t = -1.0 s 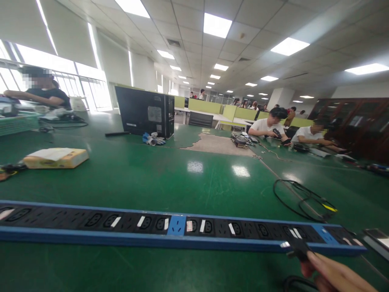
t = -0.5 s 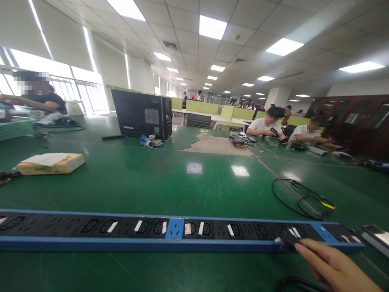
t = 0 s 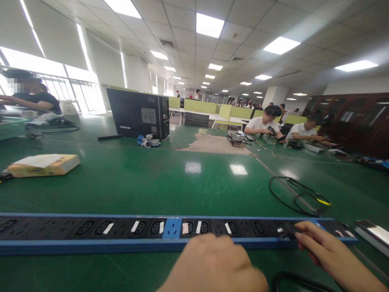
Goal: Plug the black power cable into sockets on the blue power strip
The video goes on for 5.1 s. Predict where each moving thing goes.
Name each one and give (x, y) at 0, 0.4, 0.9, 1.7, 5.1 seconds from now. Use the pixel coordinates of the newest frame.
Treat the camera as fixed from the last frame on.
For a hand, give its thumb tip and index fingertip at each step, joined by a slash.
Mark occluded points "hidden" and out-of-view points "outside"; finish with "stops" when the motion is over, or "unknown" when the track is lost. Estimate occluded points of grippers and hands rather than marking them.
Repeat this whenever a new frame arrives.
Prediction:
black power cable with plug: (289, 232) (279, 228) (276, 228) (275, 228) (267, 226)
left hand: (241, 278)/(248, 281) (227, 248)/(221, 219) (226, 243)/(220, 219) (226, 243)/(220, 219) unknown
right hand: (293, 234)/(291, 237) (281, 222)/(277, 223) (275, 223)/(274, 226) (273, 223)/(272, 226) (270, 223)/(268, 222)

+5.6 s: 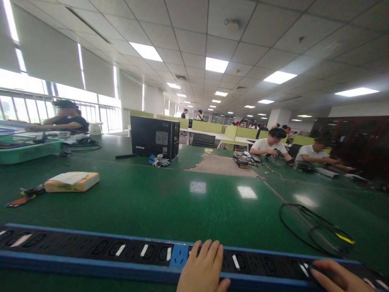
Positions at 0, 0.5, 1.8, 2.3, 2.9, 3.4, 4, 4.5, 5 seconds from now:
black power cable with plug: (303, 266) (327, 272) (332, 265) (331, 265) (332, 265) (357, 241) (344, 267) (340, 265) (339, 265)
left hand: (232, 282)/(225, 247) (230, 280)/(225, 247) (229, 275)/(224, 244) (229, 277)/(223, 244) (229, 277)/(223, 243) (227, 275)/(223, 243) (227, 275)/(223, 244) (228, 278)/(223, 243) (228, 279)/(222, 243)

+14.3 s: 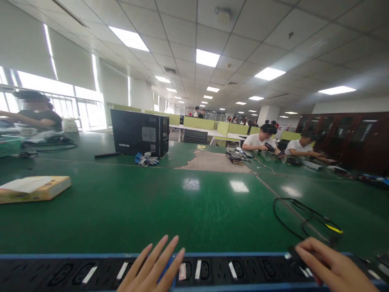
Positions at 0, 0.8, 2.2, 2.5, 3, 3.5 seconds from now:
black power cable with plug: (296, 257) (290, 263) (259, 264) (254, 260) (229, 269) (223, 261)
right hand: (297, 247)/(297, 260) (287, 248)/(297, 266) (259, 247)/(266, 261) (254, 247)/(260, 256) (231, 252)/(232, 259) (223, 255)/(222, 254)

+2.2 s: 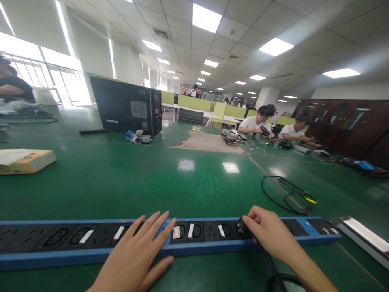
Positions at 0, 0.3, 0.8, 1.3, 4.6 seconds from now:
black power cable with plug: (244, 228) (240, 225) (217, 232) (212, 227) (224, 262)
left hand: (170, 257)/(179, 222) (169, 258)/(177, 224) (171, 257)/(178, 223) (169, 258)/(177, 223) (163, 232)/(166, 228)
right hand: (246, 215)/(250, 226) (241, 215)/(246, 222) (220, 219)/(220, 225) (213, 222)/(211, 221) (219, 250)/(213, 213)

